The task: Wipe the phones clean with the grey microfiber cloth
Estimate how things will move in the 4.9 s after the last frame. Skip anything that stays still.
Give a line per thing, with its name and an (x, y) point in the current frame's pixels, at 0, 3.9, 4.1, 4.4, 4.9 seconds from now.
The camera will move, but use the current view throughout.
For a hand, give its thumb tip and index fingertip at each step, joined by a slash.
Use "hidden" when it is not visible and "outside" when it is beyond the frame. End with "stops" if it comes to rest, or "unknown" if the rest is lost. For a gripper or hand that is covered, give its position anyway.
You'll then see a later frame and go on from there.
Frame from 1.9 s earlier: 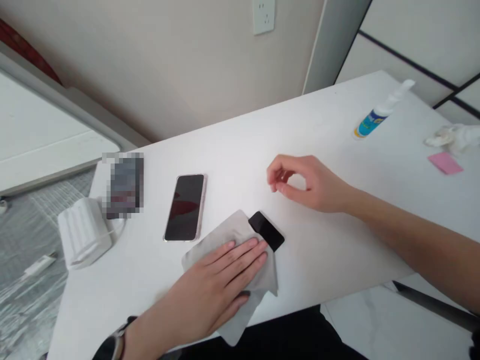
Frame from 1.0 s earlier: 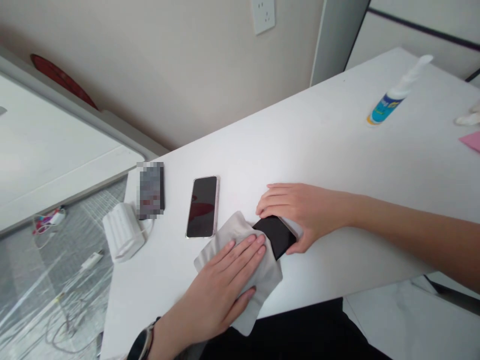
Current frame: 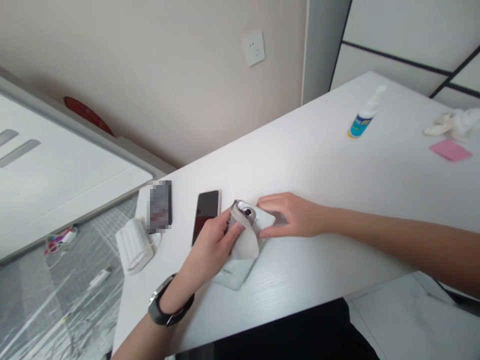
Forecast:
grey microfiber cloth: (243, 237) (268, 224) (244, 231) (225, 246) (239, 225)
white-backed smartphone: (244, 245) (262, 207) (261, 207) (258, 208) (253, 211)
left hand: (246, 221)/(244, 231) (289, 247)/(281, 200) (265, 226)/(242, 181) (256, 247)/(215, 195) (266, 245)/(233, 200)
right hand: (258, 238)/(269, 228) (291, 222)/(286, 188) unknown

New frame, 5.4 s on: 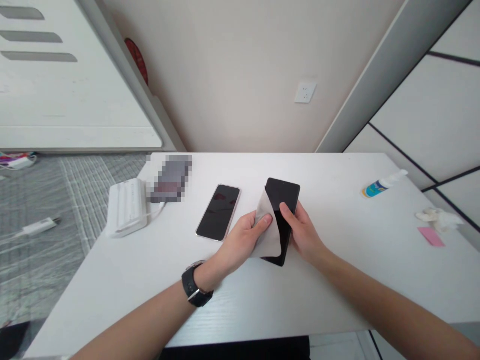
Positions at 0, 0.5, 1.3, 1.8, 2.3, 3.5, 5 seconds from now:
grey microfiber cloth: (265, 230) (272, 250) (277, 259) (269, 254) (275, 253) (277, 246) (250, 216)
white-backed smartphone: (279, 221) (291, 229) (289, 229) (281, 244) (283, 232) (284, 231) (272, 208)
left hand: (276, 214)/(278, 222) (284, 243)/(290, 229) (270, 221)/(297, 232) (259, 214)/(289, 224) (287, 241)/(290, 236) (281, 233)/(287, 235) (255, 203)/(254, 202)
right hand: (280, 204)/(275, 194) (288, 200)/(283, 180) (287, 195)/(283, 177) (276, 217)/(265, 191) (280, 201)/(273, 194) (281, 205)/(274, 197) (288, 197)/(292, 198)

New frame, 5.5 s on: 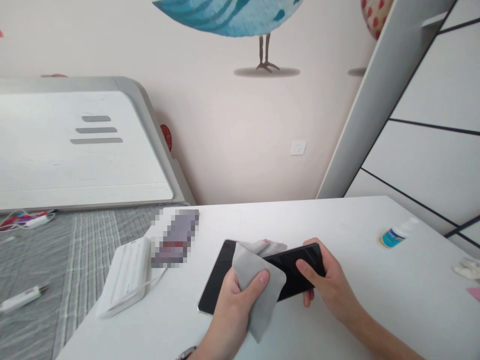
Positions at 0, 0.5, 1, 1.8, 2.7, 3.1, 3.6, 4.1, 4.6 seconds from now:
grey microfiber cloth: (259, 282) (261, 292) (263, 302) (264, 294) (262, 304) (264, 290) (263, 298) (259, 305) (265, 299)
white-backed smartphone: (285, 274) (287, 280) (284, 283) (287, 277) (283, 280) (290, 275) (289, 277) (286, 291) (289, 276)
left hand: (266, 267)/(262, 256) (268, 267)/(268, 253) (276, 283)/(276, 259) (272, 269)/(272, 271) (278, 282)/(277, 258) (280, 274)/(276, 272) (276, 276)/(277, 258) (274, 296)/(272, 248) (276, 274)/(275, 268)
right hand: (295, 256)/(302, 258) (295, 261)/(301, 264) (294, 261)/(296, 265) (297, 261)/(303, 260) (293, 257)/(299, 265) (299, 261)/(309, 261) (295, 260)/(306, 266) (291, 262)/(300, 269) (296, 256)/(307, 264)

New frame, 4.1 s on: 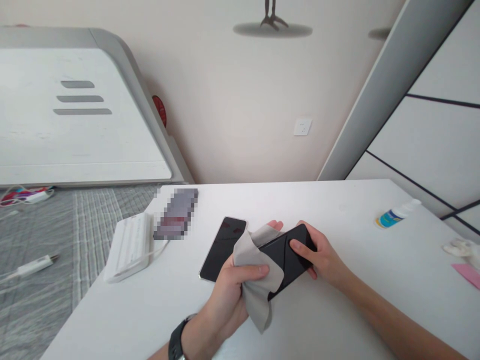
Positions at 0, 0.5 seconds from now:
white-backed smartphone: (283, 263) (287, 250)
left hand: (272, 267)/(271, 225) (274, 248)/(273, 243)

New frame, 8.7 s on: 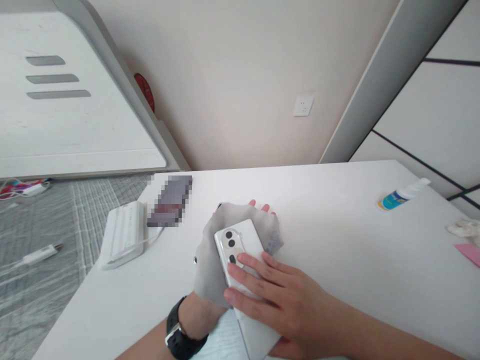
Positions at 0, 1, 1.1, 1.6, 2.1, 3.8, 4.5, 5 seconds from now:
grey microfiber cloth: (225, 250) (230, 269) (240, 278) (245, 285) (238, 268) (241, 281) (265, 293) (262, 284)
white-backed smartphone: (247, 285) (272, 245) (276, 251) (277, 260) (295, 232) (276, 255) (292, 252) (289, 256)
left hand: (230, 216)/(250, 206) (240, 219)/(267, 214) (251, 230)/(272, 225) (260, 237)/(280, 236) (245, 223)/(257, 213) (258, 236)/(274, 236) (291, 263)/(306, 266) (292, 263)/(301, 264)
right hand: (258, 358)/(228, 295) (287, 219)/(283, 217) (287, 219)/(285, 209) (284, 223)/(284, 208) (310, 224)/(325, 214) (284, 224)/(284, 216) (293, 214)/(291, 214) (287, 226)/(289, 211)

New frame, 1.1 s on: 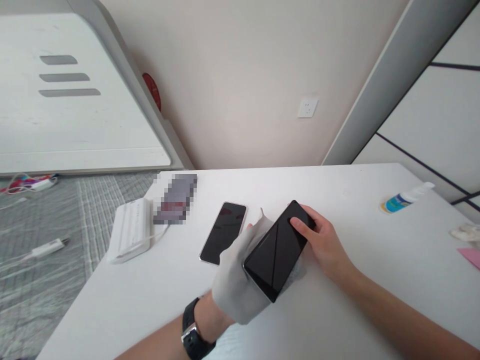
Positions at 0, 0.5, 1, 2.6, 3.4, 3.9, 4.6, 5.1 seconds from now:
grey microfiber cloth: (244, 275) (249, 282) (242, 265) (245, 278) (269, 290) (266, 281) (261, 297) (259, 296)
white-backed smartphone: (279, 250) (280, 259) (298, 231) (279, 254) (295, 251) (293, 255) (292, 264) (292, 264)
left hand: (255, 229)/(276, 224) (263, 236)/(283, 235) (249, 222)/(261, 212) (261, 234)/(278, 236) (295, 261)/(309, 265) (296, 262)/(304, 263) (288, 304)/(305, 304) (284, 303)/(303, 302)
right hand: (291, 218)/(288, 209) (287, 223)/(288, 208) (314, 224)/(329, 214) (288, 223)/(287, 216) (297, 214)/(295, 214) (291, 226)/(293, 211) (289, 248)/(277, 217) (291, 234)/(278, 217)

